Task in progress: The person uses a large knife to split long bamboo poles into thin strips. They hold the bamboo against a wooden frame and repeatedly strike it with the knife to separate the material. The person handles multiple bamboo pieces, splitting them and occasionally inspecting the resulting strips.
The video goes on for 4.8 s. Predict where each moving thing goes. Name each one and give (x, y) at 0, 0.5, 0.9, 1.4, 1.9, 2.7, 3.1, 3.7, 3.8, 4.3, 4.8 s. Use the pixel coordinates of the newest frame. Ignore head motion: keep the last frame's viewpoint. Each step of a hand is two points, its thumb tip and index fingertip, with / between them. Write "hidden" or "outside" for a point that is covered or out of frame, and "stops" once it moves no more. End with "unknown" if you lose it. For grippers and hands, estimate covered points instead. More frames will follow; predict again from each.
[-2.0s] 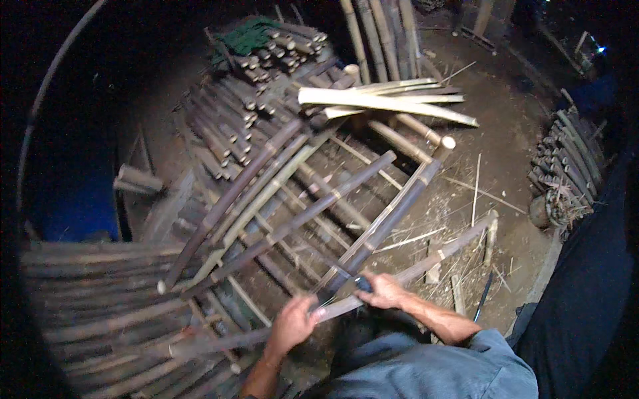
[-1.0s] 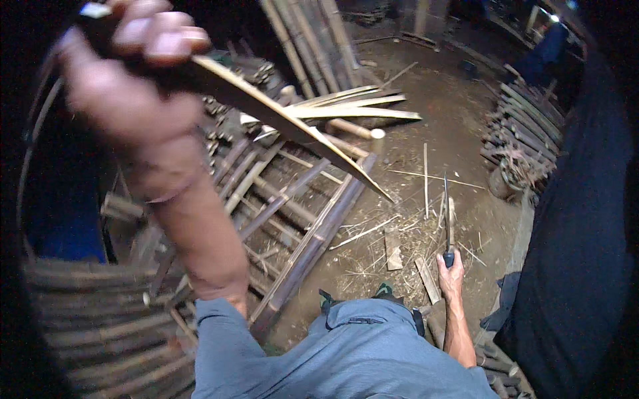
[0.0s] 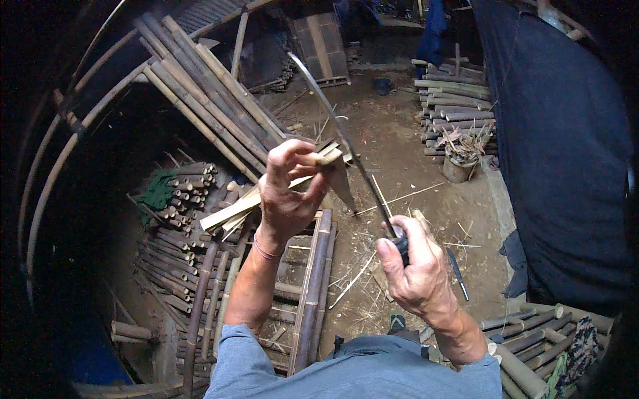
large knife with wooden handle: (357, 165) (323, 191) (334, 193) (364, 177) (371, 194) (378, 187) (392, 208) (400, 243) (397, 242) (391, 309) (386, 285)
long bamboo strip: (337, 178) (318, 195) (329, 195) (335, 204) (367, 159) (393, 123) (392, 168) (401, 211) (397, 208) (381, 207) (377, 229)
thin dark bamboo strip: hidden hidden hidden hidden (355, 167) (375, 125) (382, 165) (387, 209) (384, 207) (366, 205) (357, 231)
left hand: (327, 171)/(308, 143) (322, 193)/(310, 170) (330, 195)/(320, 176) (375, 119)/(371, 89) (334, 97)/(353, 86) outside/(409, 5) (386, 104)/(387, 96) (404, 159)/(399, 157) (402, 157)/(398, 156) (385, 218)/(380, 207) (382, 242)/(378, 242)
right hand: (379, 244)/(391, 223) (344, 255)/(360, 233) (354, 261)/(370, 242) (367, 203)/(383, 203) (369, 221)/(382, 221) (373, 195)/(386, 195) (388, 227)/(403, 225) (402, 256)/(412, 252) (399, 251)/(411, 248) (391, 321)/(396, 323) (386, 298)/(393, 296)

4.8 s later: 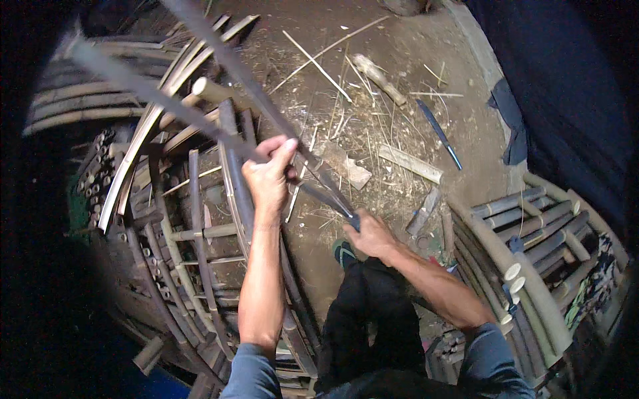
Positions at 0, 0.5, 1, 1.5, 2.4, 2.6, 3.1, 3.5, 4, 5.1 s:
large knife with wooden handle: (339, 202) (359, 238) (340, 259) (455, 200) (163, 226) (175, 194) (116, 158) (134, 294) (102, 255) outside
long bamboo strip: (275, 118) (273, 232) (244, 350) (226, 348) (198, 299) (198, 287) (151, 242) (129, 305) (133, 305) (248, 217)
thin dark bamboo strip: (235, 142) (267, 221) (221, 315) (212, 320) (182, 345) stops
left hand: (294, 142)/(288, 141) (256, 208)/(247, 209) outside (212, 396)/(215, 389) (209, 354)/(209, 354) (214, 356)/(216, 355) (212, 328)/(228, 310) (177, 355)/(194, 350) (224, 393)/(235, 381) outside
right hand: (346, 228)/(357, 215) (365, 260)/(371, 254) (367, 272)/(367, 256) (455, 225)/(459, 229) (169, 253)/(185, 251) (178, 217)/(189, 224) (122, 190)/(145, 184) (153, 305)/(143, 268) (118, 267)/(134, 234) outside

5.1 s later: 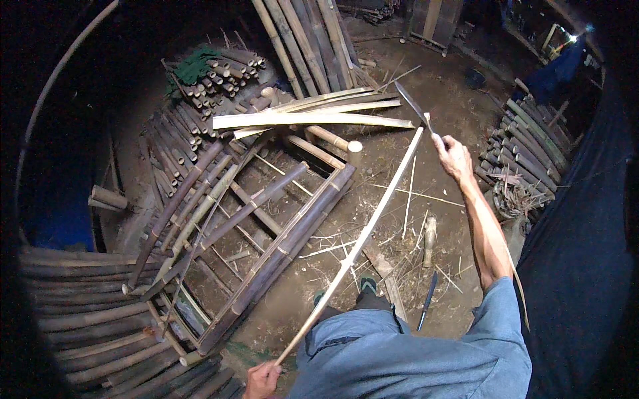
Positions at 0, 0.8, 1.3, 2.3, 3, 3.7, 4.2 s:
large knife with wooden handle: (423, 120) (331, 226) (350, 229) (467, 152) (413, 177) (352, 206) (352, 207)
long bamboo strip: (349, 259) (343, 210) (366, 214) (280, 189) (368, 218) (339, 225) (356, 206)
left hand: (278, 367)/(278, 363) (321, 269)/(326, 259) (321, 305)/(325, 289) (260, 310)/(253, 297) (335, 285)/(321, 259) (325, 283)/(325, 281) (305, 315)/(303, 305)
right hand: (433, 136)/(441, 147) (353, 242)/(368, 238) (374, 243)/(387, 230) (457, 154)/(453, 168) (391, 184)/(391, 193) (362, 225)/(380, 224) (375, 221)/(391, 207)

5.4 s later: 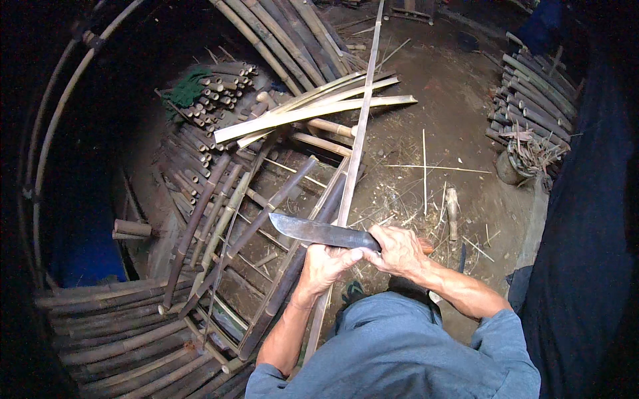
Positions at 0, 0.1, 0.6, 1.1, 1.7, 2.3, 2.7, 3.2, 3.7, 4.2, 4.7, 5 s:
large knife with wooden handle: (339, 236) (353, 209) (396, 126) (376, 133) (387, 121) (393, 82) (389, 123) (440, 68) (431, 95) (359, 224) (374, 195) (446, 108)
long bamboo strip: (351, 180) (357, 181) (382, 174) (378, 164) (368, 171) (369, 154) (378, 171) (376, 210) (346, 217) (366, 198) (372, 216) (394, 220)
left hand: (364, 255)/(352, 228) (369, 268)/(349, 230) (322, 302)/(347, 282) (357, 233)/(358, 213) (338, 293)/(342, 275) (333, 219)/(366, 205) (353, 249)/(355, 231) (326, 318)/(332, 300) (336, 269)/(344, 269) (360, 246)/(361, 234) (359, 276)/(359, 260) (349, 315)/(350, 300)
right hand: (360, 249)/(378, 235) (371, 227)/(387, 220) (415, 158)/(427, 151) (392, 171)/(410, 165) (407, 143)/(423, 137) (416, 115)/(423, 109) (405, 157)/(422, 149) (455, 91)/(468, 99) (447, 121)/(460, 129) (389, 221)/(408, 210) (402, 203)/(421, 193) (459, 131)/(472, 139)

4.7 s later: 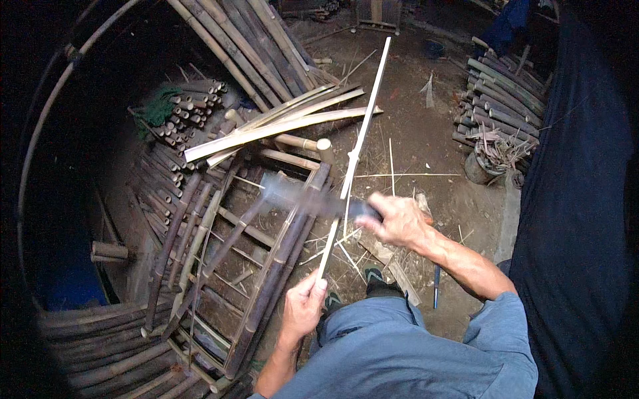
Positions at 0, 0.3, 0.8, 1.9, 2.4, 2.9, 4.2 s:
large knife with wooden handle: (334, 204) (403, 115) (399, 115) (394, 102) (329, 191) (404, 105) (323, 198)
long bamboo strip: (334, 224) (357, 227) (344, 242) (351, 227) (320, 226) stops
left hand: (326, 284)/(326, 268) (321, 322)/(322, 308) (301, 342)/(305, 335) (322, 301)/(336, 303) (313, 257)/(320, 258) (301, 312)/(310, 315) (311, 282)/(319, 283)
right hand: (363, 210)/(382, 199) (417, 135)/(431, 142) (426, 127)/(437, 133) (373, 113)/(380, 123) (345, 203)/(365, 192) (404, 126)/(418, 139) (342, 215)/(363, 206)

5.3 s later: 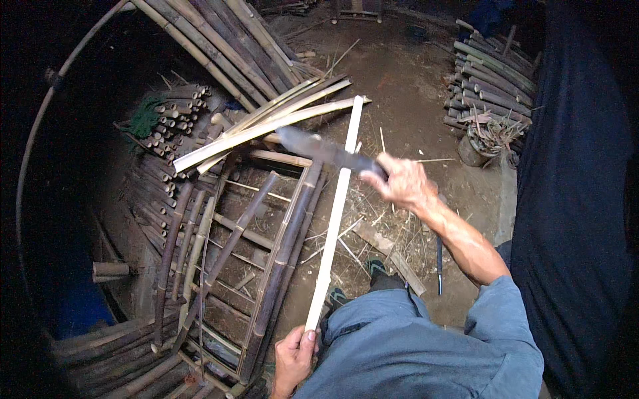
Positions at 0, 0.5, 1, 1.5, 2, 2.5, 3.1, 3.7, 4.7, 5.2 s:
large knife with wooden handle: (344, 160) (438, 108) (406, 285) (413, 272) (359, 338) (347, 369) (343, 342) (381, 277) (401, 254) (429, 261)
long bamboo strip: (332, 234) (278, 236) (192, 246) (258, 340) (409, 360) (435, 328) (437, 307) (433, 299) (299, 219) hidden
left hand: (311, 334)/(316, 332) (264, 327)/(265, 322) (198, 232)/(206, 226) outside unknown
right hand: (366, 174)/(386, 169) (435, 128)/(445, 143) (401, 296)/(406, 285) (420, 301)/(420, 279) (407, 366)/(415, 352) (412, 365)/(424, 356) (409, 341)/(420, 334) (407, 309)/(415, 302) (399, 272)/(406, 270) (429, 282)/(434, 281)

